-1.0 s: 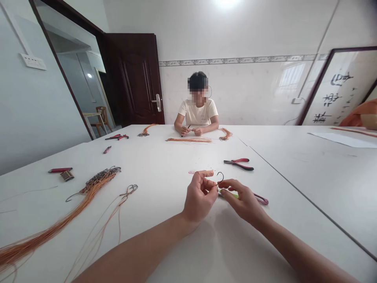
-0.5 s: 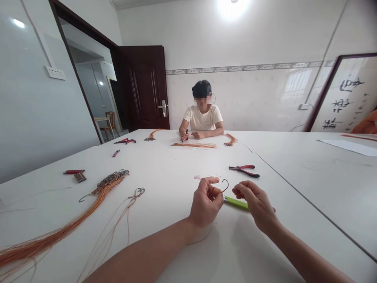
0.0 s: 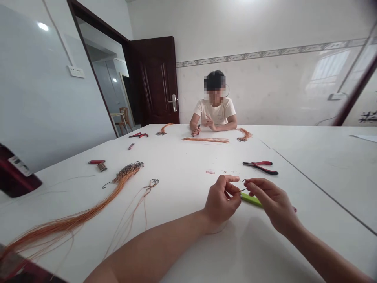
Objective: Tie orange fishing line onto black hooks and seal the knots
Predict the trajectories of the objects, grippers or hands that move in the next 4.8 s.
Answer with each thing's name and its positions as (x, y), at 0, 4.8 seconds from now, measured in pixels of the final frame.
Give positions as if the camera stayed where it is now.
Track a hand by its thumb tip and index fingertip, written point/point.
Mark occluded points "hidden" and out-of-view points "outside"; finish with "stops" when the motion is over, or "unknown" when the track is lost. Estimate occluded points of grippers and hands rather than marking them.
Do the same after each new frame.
black hook with orange line: (244, 186) (356, 198)
right hand: (250, 187)/(248, 183) (216, 247)/(209, 252)

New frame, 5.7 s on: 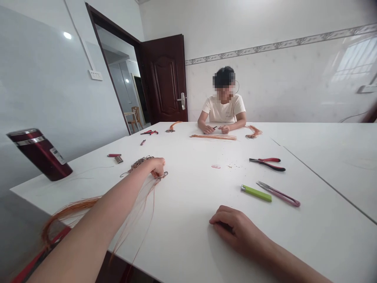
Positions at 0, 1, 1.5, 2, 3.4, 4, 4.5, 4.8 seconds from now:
black hook with orange line: (163, 174) (248, 187) (246, 183) (245, 183) (239, 178) (239, 177) (243, 182) (247, 186)
green lighter: (256, 193) hidden hidden hidden (257, 187) (256, 183) (265, 183) (262, 184)
left hand: (167, 171)/(164, 170) (251, 187)/(246, 175) (247, 186)/(241, 176) (247, 186)/(239, 176) (238, 180)/(232, 175) (237, 179)/(232, 175) (241, 186)/(237, 180) (245, 190)/(241, 182)
right hand: (221, 226)/(211, 231) (250, 184)/(244, 181) (253, 184)/(247, 183) (248, 186)/(245, 189) (255, 186)/(251, 184) (258, 188)/(252, 182) (254, 183)/(251, 183) (253, 184)/(250, 190)

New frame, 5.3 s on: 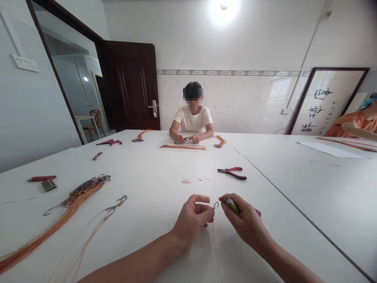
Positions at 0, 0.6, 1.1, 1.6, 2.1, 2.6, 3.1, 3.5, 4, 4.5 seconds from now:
black hook with orange line: (216, 205) (216, 208) (215, 212) (217, 206) (216, 207) (211, 200) (209, 200) (211, 200) (213, 202) (214, 203)
green lighter: (232, 206) (230, 212) (228, 212) (234, 211) (231, 211) (231, 205) (224, 207) (226, 210) (223, 211) (223, 213)
left hand: (213, 212)/(209, 203) (215, 211)/(209, 203) (217, 215)/(211, 204) (215, 211)/(210, 202) (219, 216)/(213, 203) (210, 207)/(205, 197) (209, 206)/(204, 196) (210, 207)/(205, 196) (213, 208)/(207, 197) (213, 210)/(208, 197)
right hand: (224, 205)/(221, 208) (218, 211)/(219, 215) (221, 213)/(223, 215) (221, 209)/(221, 209) (221, 209)/(223, 211) (222, 206)/(223, 210) (225, 198)/(225, 218) (225, 196)/(226, 220) (220, 201)/(229, 221) (221, 203)/(228, 222)

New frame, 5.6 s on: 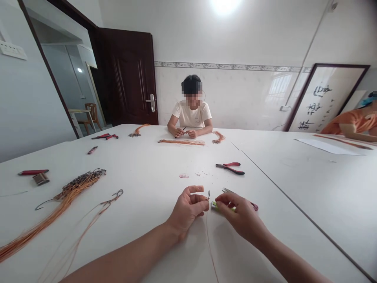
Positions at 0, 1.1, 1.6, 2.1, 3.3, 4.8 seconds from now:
black hook with orange line: (209, 195) (213, 203) (213, 202) (213, 204) (208, 197) outside
left hand: (209, 203)/(204, 190) (215, 209)/(208, 196) (215, 209)/(208, 197) (213, 212)/(210, 199) (204, 195)/(201, 187) (212, 203)/(208, 191)
right hand: (219, 202)/(216, 205) (214, 207)/(215, 214) (215, 203)/(217, 210) (217, 207)/(221, 217) (215, 205)/(212, 212) outside

